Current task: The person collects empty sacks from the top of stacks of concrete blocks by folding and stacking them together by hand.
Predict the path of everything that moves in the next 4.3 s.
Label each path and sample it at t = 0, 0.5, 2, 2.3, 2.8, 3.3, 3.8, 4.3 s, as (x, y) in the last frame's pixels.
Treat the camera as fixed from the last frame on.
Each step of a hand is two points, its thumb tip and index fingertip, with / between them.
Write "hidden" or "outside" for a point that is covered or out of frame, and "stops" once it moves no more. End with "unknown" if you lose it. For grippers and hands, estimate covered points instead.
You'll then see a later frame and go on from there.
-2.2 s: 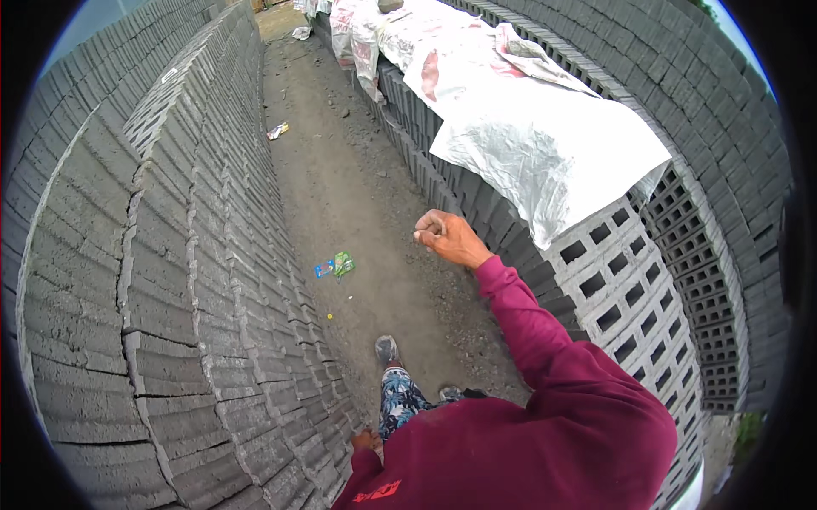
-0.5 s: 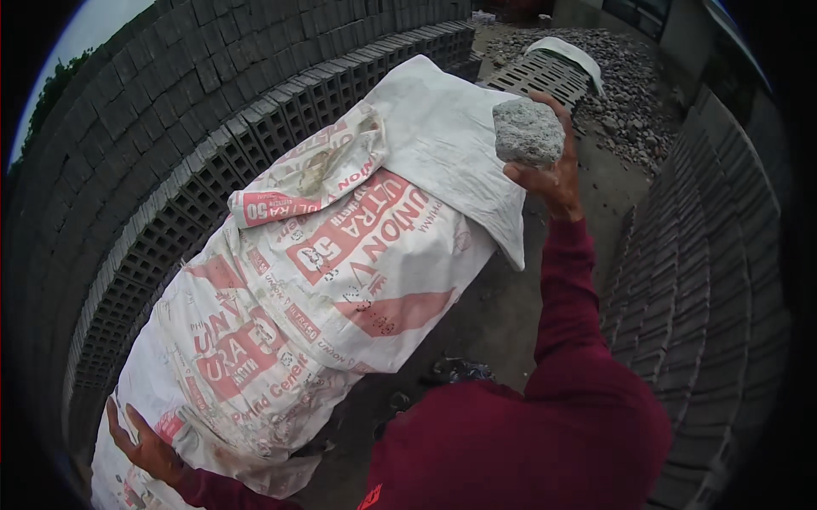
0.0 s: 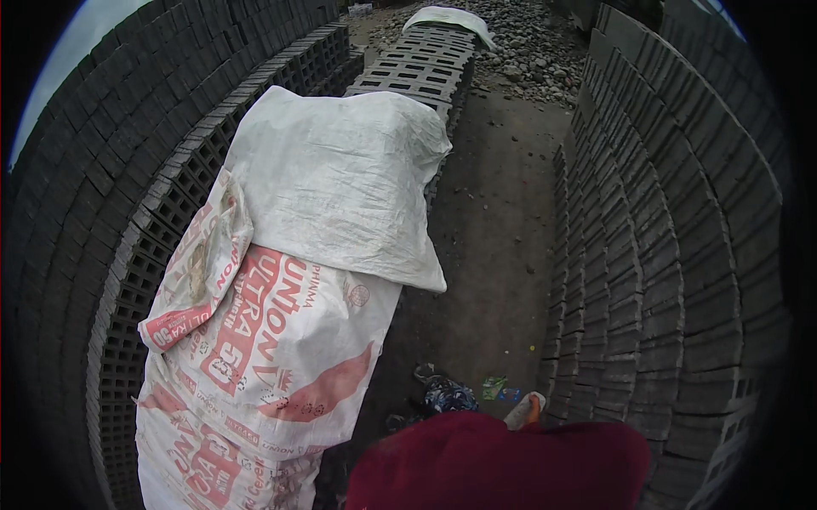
red and white Union cement sack: (202, 261) (202, 261) (202, 261) (196, 273) (183, 161) (515, 53) (560, 202) (559, 251)
white sack with green print: (338, 178) (338, 178) (338, 178) (338, 178) (338, 178) (333, 195) (347, 92) (339, 31)
left hand: outside (151, 476)/(120, 451) (232, 346)/(215, 336) (262, 480)/(250, 474) (292, 472)/(288, 457) (415, 291)/(399, 284) (398, 38)/(390, 42) outside
right hand: (533, 388)/(530, 385) (550, 111)/(521, 81) (327, 166)/(310, 140) (228, 288)/(195, 267) (231, 50)/(232, 40) (628, 46)/(634, 53) (599, 216)/(598, 214) (599, 240)/(599, 240)

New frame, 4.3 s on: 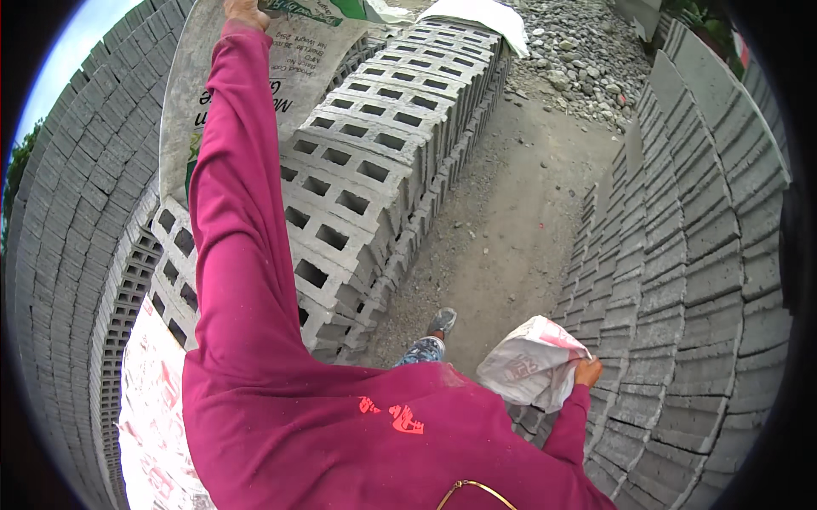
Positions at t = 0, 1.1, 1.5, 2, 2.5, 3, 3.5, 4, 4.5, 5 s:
red and white Union cement sack: (534, 363) (591, 188) (594, 158) (579, 137) (581, 152) (574, 166) (533, 194) (461, 270) (442, 401) outside
white sack with green print: (274, 70) outside outside outside (494, 18) (486, 27) stops
red and white Union cement sack: (153, 376) (153, 376) (153, 376) (153, 376) (153, 376) (153, 376) (153, 376) (205, 411) (160, 407) (324, 491)
left hand: outside outside outside outside (541, 58)/(537, 70) (522, 105)/(521, 115) (278, 289)/(285, 280) (244, 471)/(241, 455) outside outside
right hand: (588, 362)/(591, 360) (602, 194)/(604, 197) (601, 163)/(605, 166) (596, 145)/(599, 150) (595, 160)/(598, 163) (583, 157)/(586, 159) (546, 173)/(549, 171) (501, 223)/(505, 219) (482, 382)/(482, 368) (447, 507)/(451, 499)

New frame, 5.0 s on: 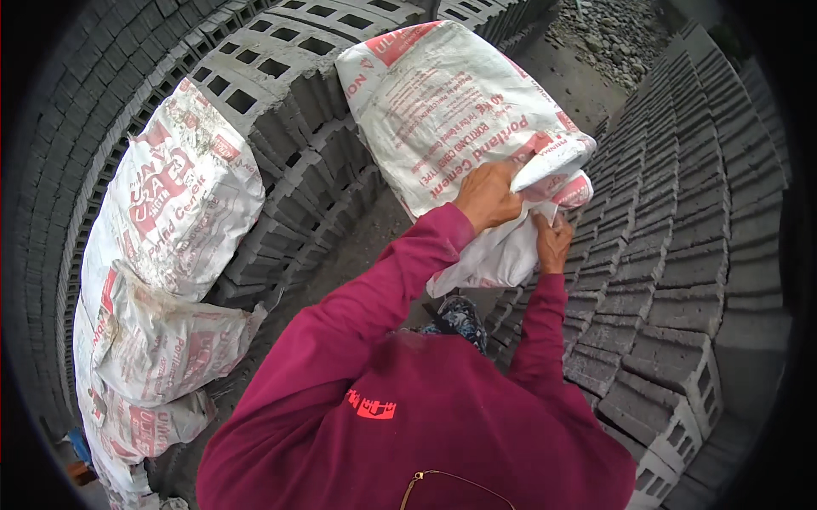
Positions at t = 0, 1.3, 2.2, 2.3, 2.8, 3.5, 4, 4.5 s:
red and white Union cement sack: (498, 258) (438, 340) (432, 345) (443, 349) (451, 330) (425, 307) (451, 304) (486, 303)
red and white Union cement sack: (453, 121) (385, 317) (412, 324) (433, 324) (506, 291) (399, 334) (430, 347) (466, 344)
red and white Union cement sack: (172, 338) (158, 335) (290, 304) (346, 286) (472, 270) (435, 259) (447, 265) (498, 260)
red and white Union cement sack: (185, 198) (185, 198) (185, 198) (185, 198) (185, 198) (177, 199) (109, 145) (408, 173)
left hand: (517, 187)/(520, 176) (117, 302)/(102, 295) (307, 324)/(301, 314) (399, 305)/(393, 291) (461, 328)/(469, 315) (217, 257)/(219, 246) (124, 155)/(99, 132) (603, 226)/(615, 204)
right hand: (541, 215)/(540, 213) (438, 296)/(441, 280) (436, 303)/(439, 287) (447, 306)/(449, 290) (488, 290)/(477, 283) (462, 284)/(464, 278) (478, 288)/(479, 283) (523, 294)/(524, 290)

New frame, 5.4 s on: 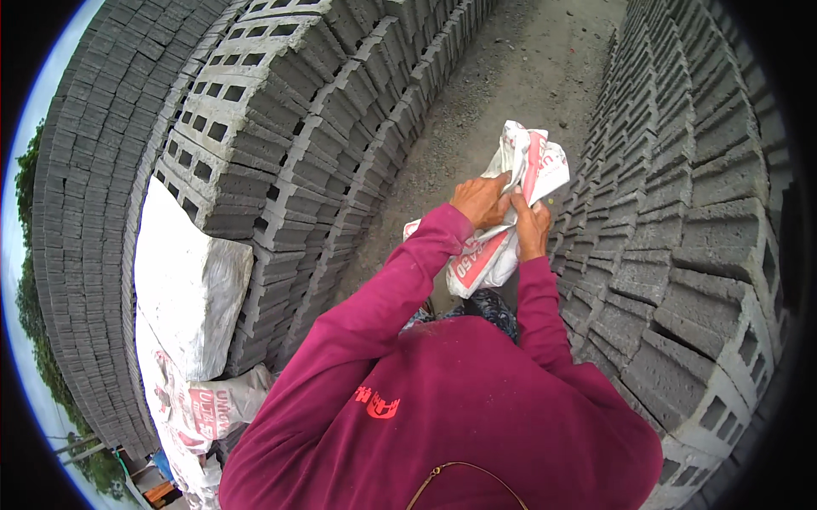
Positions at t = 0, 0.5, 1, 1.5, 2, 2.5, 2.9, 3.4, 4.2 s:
red and white Union cement sack: (495, 242) (446, 242) (407, 242) (438, 236) (417, 277) (391, 359) (395, 411) (370, 440) (365, 380)
red and white Union cement sack: (480, 258) (439, 273) (415, 272) (445, 270) (426, 305) (388, 381) (390, 431) hidden hidden
red and white Union cement sack: (507, 166) (395, 213) (381, 230) (411, 231) (394, 268) (371, 359) (371, 415) hidden hidden
red and white Union cement sack: (220, 405) (220, 405) (220, 405) (220, 405) (219, 370) (230, 375) (304, 352) (396, 379) (380, 332)
small gray stone: (163, 399) (163, 399) (163, 399) (163, 399) (163, 399) (191, 412) hidden hidden hidden
left hand: (503, 201)/(502, 180) (322, 262)/(326, 250) (221, 339)/(234, 323) (250, 314)/(266, 304) (162, 392)/(155, 394) (184, 410)/(182, 404) (278, 390)/(277, 380) (354, 444)/(361, 435) (163, 379)/(158, 373)
right hand: (521, 191)/(514, 202) (461, 209)/(464, 203) (432, 213)/(440, 204) (459, 213)/(468, 207) (446, 267)/(459, 262) (423, 369)/(432, 358) (413, 413)/(420, 408) (379, 428)/(388, 431) (394, 398)/(403, 391)

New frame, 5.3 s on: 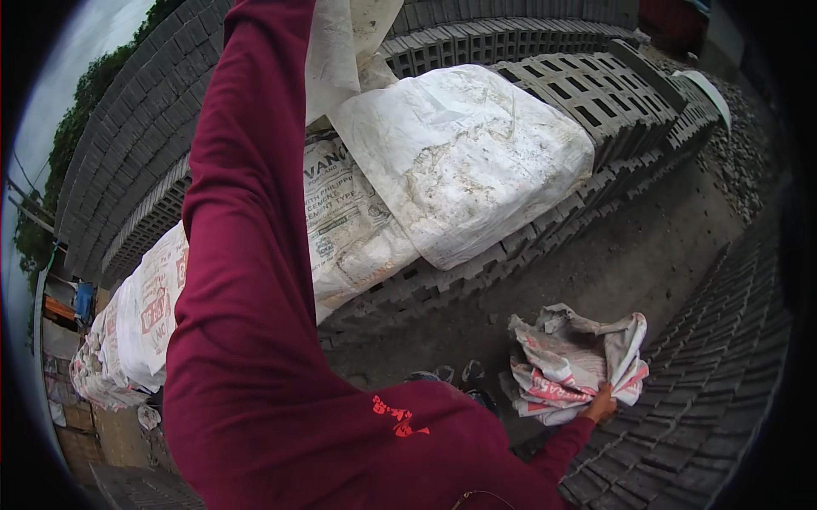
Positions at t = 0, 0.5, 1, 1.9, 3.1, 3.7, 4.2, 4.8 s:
red and white Union cement sack: (574, 367) (585, 357) (617, 327) (615, 313) (639, 330) (636, 336) (629, 325) (561, 342)
stained plain white sack: (466, 159) (466, 159) (466, 159) hidden (533, 177) (584, 111) (443, 112) (443, 112)
white Salinas sack with blue print: (347, 45) (314, 68) (344, 47) (476, 171) (464, 171) (498, 122) (542, 122) (542, 122)
left hand: outside (261, 27)/(255, 29) outside (534, 234)/(531, 224) (530, 115)/(546, 118) (591, 68)/(588, 59) (543, 202)/(542, 184) (254, 256)/(235, 256)
right hand: (602, 382)/(601, 386) (620, 373)/(620, 375) (640, 329)/(640, 333) (650, 314)/(651, 315) (660, 344)/(657, 351) (659, 349)/(656, 356) (652, 334)/(652, 341) (605, 358)/(610, 357)

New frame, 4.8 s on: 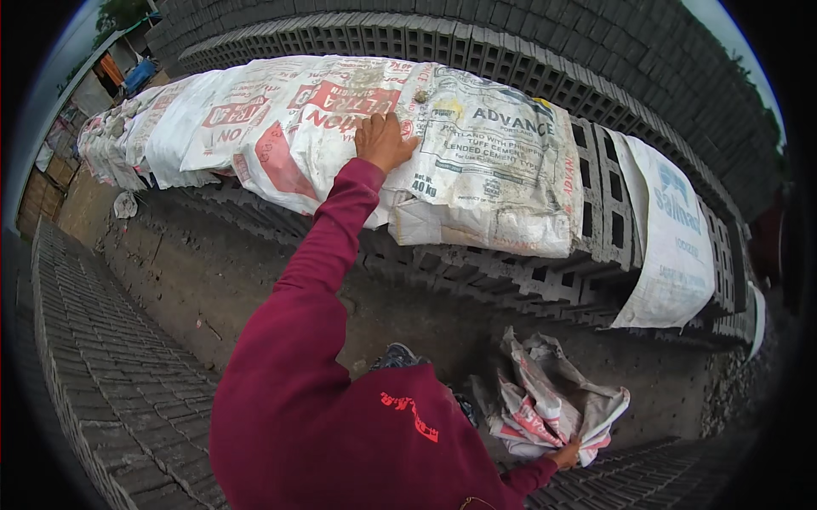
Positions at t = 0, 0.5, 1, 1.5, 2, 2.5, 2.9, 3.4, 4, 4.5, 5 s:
red and white Union cement sack: (551, 402) (478, 405) (448, 433) (434, 444) (412, 426) (415, 380) (419, 378) (433, 395) (413, 455) (417, 451) (401, 373)
Eagle Advance cement sack: (488, 159) (507, 200) (494, 195) (560, 335) (476, 405) (443, 370) (468, 379) (482, 388) (478, 415) (474, 439) (469, 365)
red and white Union cement sack: (325, 127) (325, 127) (325, 127) (325, 127) (325, 127) (325, 127) (345, 137) (335, 126) (480, 367) (457, 398) (412, 330)
left hand: (415, 138)/(392, 122) (434, 241)/(424, 216) (458, 78)/(443, 63) (490, 346)/(516, 335) (418, 435)/(434, 442) (387, 412)/(402, 409) (255, 176)/(264, 187) (304, 160)/(301, 148) (473, 479)/(507, 450) (441, 413)/(465, 388) (398, 404)/(411, 398)
right hand: (573, 438)/(573, 441) (502, 440)/(505, 440) (463, 469)/(468, 469) (458, 482)/(457, 481) (444, 446)/(440, 439) (431, 415)/(431, 414) (442, 411)/(446, 409) (452, 432)/(457, 430) (438, 475)/(447, 472) (440, 461)/(442, 460) (410, 396)/(423, 392)

